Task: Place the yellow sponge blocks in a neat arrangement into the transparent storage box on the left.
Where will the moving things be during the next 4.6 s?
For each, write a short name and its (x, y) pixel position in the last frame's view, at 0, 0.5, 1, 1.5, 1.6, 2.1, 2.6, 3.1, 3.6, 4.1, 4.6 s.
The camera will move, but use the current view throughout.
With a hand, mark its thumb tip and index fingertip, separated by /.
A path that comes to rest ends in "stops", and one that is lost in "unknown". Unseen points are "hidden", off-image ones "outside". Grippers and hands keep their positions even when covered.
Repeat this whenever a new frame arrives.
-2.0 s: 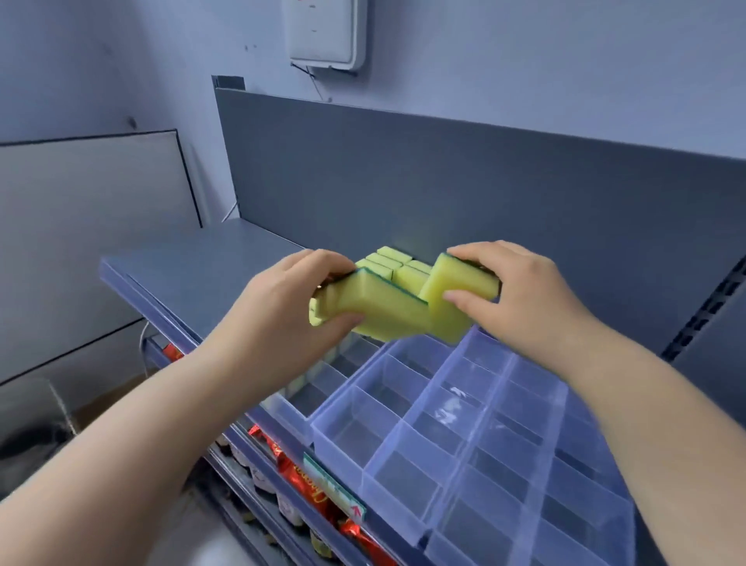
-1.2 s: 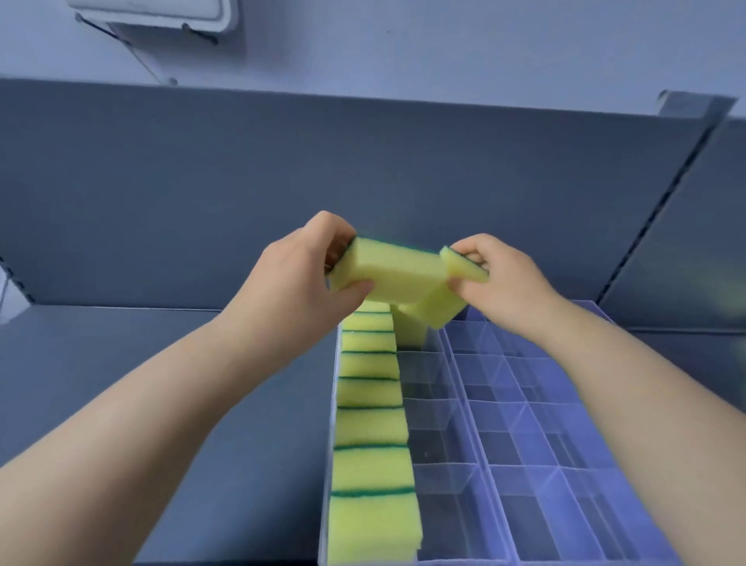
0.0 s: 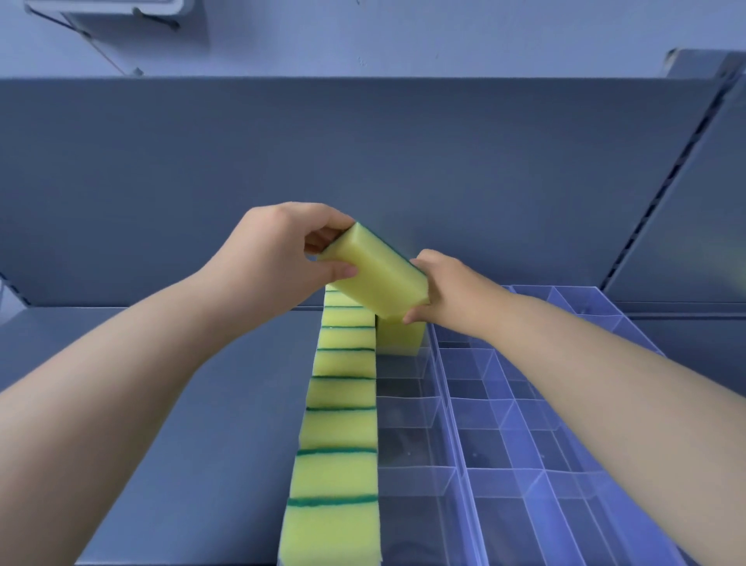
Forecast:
yellow sponge with green backing: (375, 272) (402, 303) (406, 321) (408, 325) (411, 328) (405, 341) (403, 334) stops
yellow sponge with green backing: (401, 333) (404, 302) stops
left hand: (352, 270)/(357, 231) (390, 294)/(398, 258) (404, 301)/(403, 282) (409, 308)/(416, 282) (412, 308)/(417, 285) (379, 315)/(385, 325) (405, 321)/(422, 303) outside/(539, 547) outside outside outside
right hand: (397, 316)/(408, 287) (433, 293)/(414, 292) (424, 296)/(425, 302) (429, 295)/(431, 298) (435, 293)/(431, 302) (440, 289)/(413, 294) (425, 304)/(406, 298) outside/(558, 496) outside outside outside

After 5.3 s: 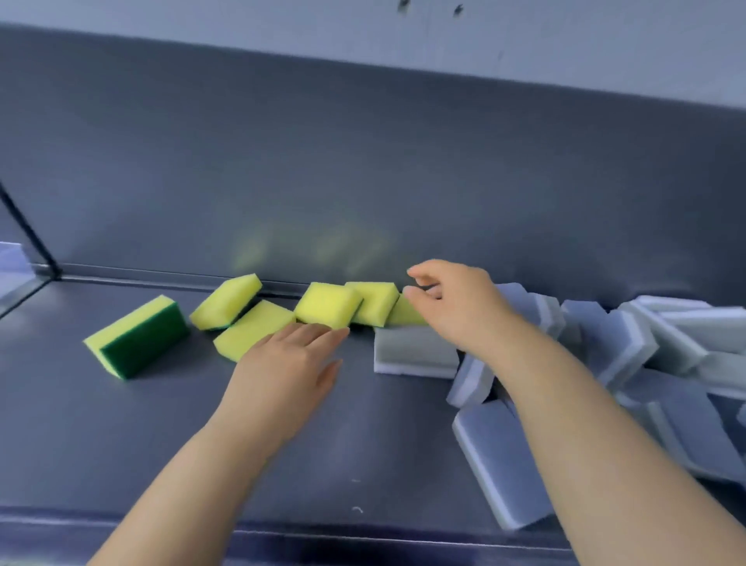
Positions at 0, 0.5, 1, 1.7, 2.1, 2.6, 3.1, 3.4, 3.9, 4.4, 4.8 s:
yellow sponge with green backing: (328, 305) (346, 309) (357, 305) (303, 394) (74, 454) outside outside outside outside outside outside
yellow sponge with green backing: (373, 301) (381, 296) (425, 283) (366, 386) (147, 453) outside outside outside outside outside outside
left hand: (337, 362)/(342, 340) (340, 323)/(361, 261) (378, 315)/(347, 275) (324, 400)/(304, 373) (21, 497)/(16, 449) outside outside outside outside outside outside
right hand: (406, 284)/(404, 268) (388, 298)/(391, 297) (449, 302)/(450, 269) (367, 404)/(358, 364) (155, 468)/(134, 422) outside outside outside outside outside outside

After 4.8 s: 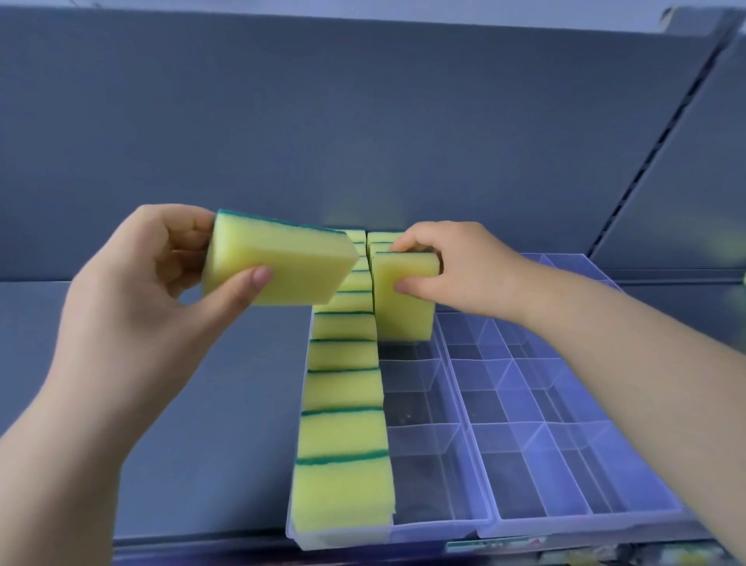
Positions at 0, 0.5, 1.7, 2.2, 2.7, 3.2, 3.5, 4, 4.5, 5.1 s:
yellow sponge with green backing: (280, 259) (292, 261) (403, 314) (417, 331) (412, 350) (400, 343) stops
yellow sponge with green backing: (404, 296) (401, 325) (413, 305) stops
left hand: (261, 267)/(229, 229) (277, 268)/(241, 225) (405, 307)/(400, 268) (426, 313)/(420, 284) (415, 309)/(409, 308) (660, 400)/(611, 365) outside outside outside outside
right hand: (391, 281)/(384, 246) (393, 318)/(393, 286) (479, 280)/(418, 291) (478, 285)/(423, 297) (466, 286)/(416, 288) (712, 388)/(658, 336) outside outside outside outside

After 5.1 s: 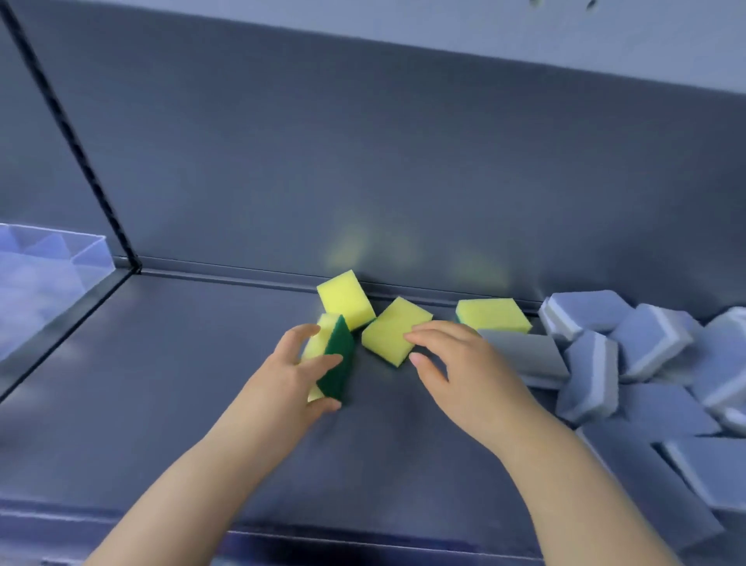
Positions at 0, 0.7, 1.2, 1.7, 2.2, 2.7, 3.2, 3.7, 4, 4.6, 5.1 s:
yellow sponge with green backing: (330, 355) (309, 367) (352, 368) (392, 376) (237, 404) outside outside outside outside outside outside
yellow sponge with green backing: (396, 330) (408, 316) (420, 356) (442, 358) (341, 374) outside outside outside outside outside outside
left hand: (334, 396)/(340, 354) (325, 378)/(298, 357) (369, 373)/(344, 345) (414, 388)/(386, 357) (242, 427)/(224, 382) unknown
right hand: (415, 348)/(397, 329) (420, 348)/(401, 347) (420, 357)/(427, 334) (455, 368)/(447, 339) (340, 396)/(332, 353) outside outside outside outside outside outside

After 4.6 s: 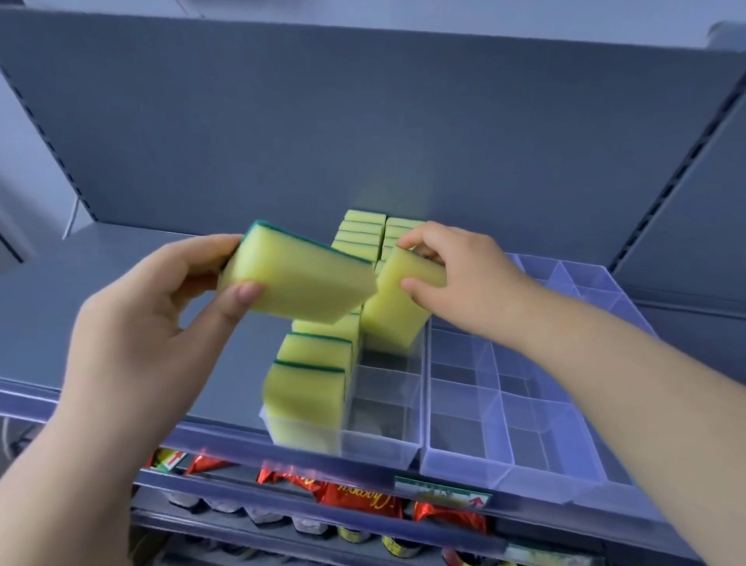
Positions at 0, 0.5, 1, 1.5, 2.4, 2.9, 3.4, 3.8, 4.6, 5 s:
yellow sponge with green backing: (298, 274) (293, 268) (288, 266) (360, 283) (387, 334) (390, 346) (386, 360) (387, 362) hidden hidden
yellow sponge with green backing: (400, 300) (397, 306) (387, 332) (399, 313) (399, 313) (399, 313) (399, 313) (399, 313) hidden hidden
left hand: (245, 279)/(246, 239) (240, 268)/(244, 236) (236, 262)/(240, 222) (312, 274)/(327, 232) (376, 326)/(399, 304) (355, 333)/(402, 315) (375, 331)/(366, 341) (402, 326)/(408, 318) outside outside
right hand: (400, 276)/(391, 238) (393, 289)/(379, 256) (377, 320)/(375, 288) (443, 298)/(410, 320) (467, 295)/(407, 295) (474, 299)/(399, 300) (470, 300)/(402, 296) (434, 318)/(413, 304) outside outside

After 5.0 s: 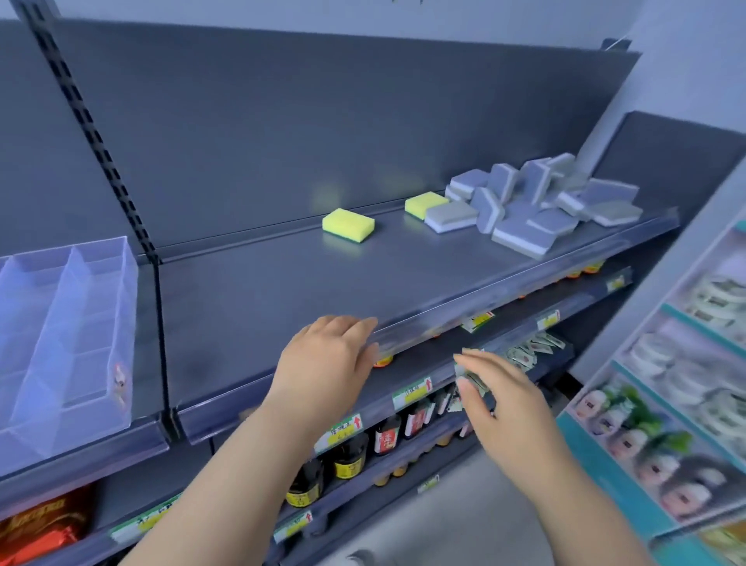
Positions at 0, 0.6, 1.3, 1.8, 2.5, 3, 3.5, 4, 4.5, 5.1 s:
yellow sponge with green backing: (349, 224) (348, 212) (390, 230) (392, 227) (412, 191) (436, 201) (351, 261) (191, 338) (73, 303) outside
yellow sponge with green backing: (425, 204) (425, 204) (425, 204) (421, 207) (460, 155) (483, 179) (404, 224) (284, 269) (180, 229) outside
left hand: (365, 354)/(364, 336) (380, 216)/(375, 203) (408, 218)/(388, 202) (408, 228)/(383, 194) (433, 189)/(420, 151) (451, 199)/(460, 174) (389, 253)/(367, 225) (227, 328)/(182, 291) (103, 286)/(45, 252) outside
right hand: (458, 381)/(448, 355) (479, 236)/(470, 224) (438, 172)/(425, 170) (431, 202)/(404, 201) (462, 160)/(461, 142) (485, 188)/(484, 168) (407, 239)/(395, 209) (294, 282)/(276, 242) (195, 236)/(172, 196) outside

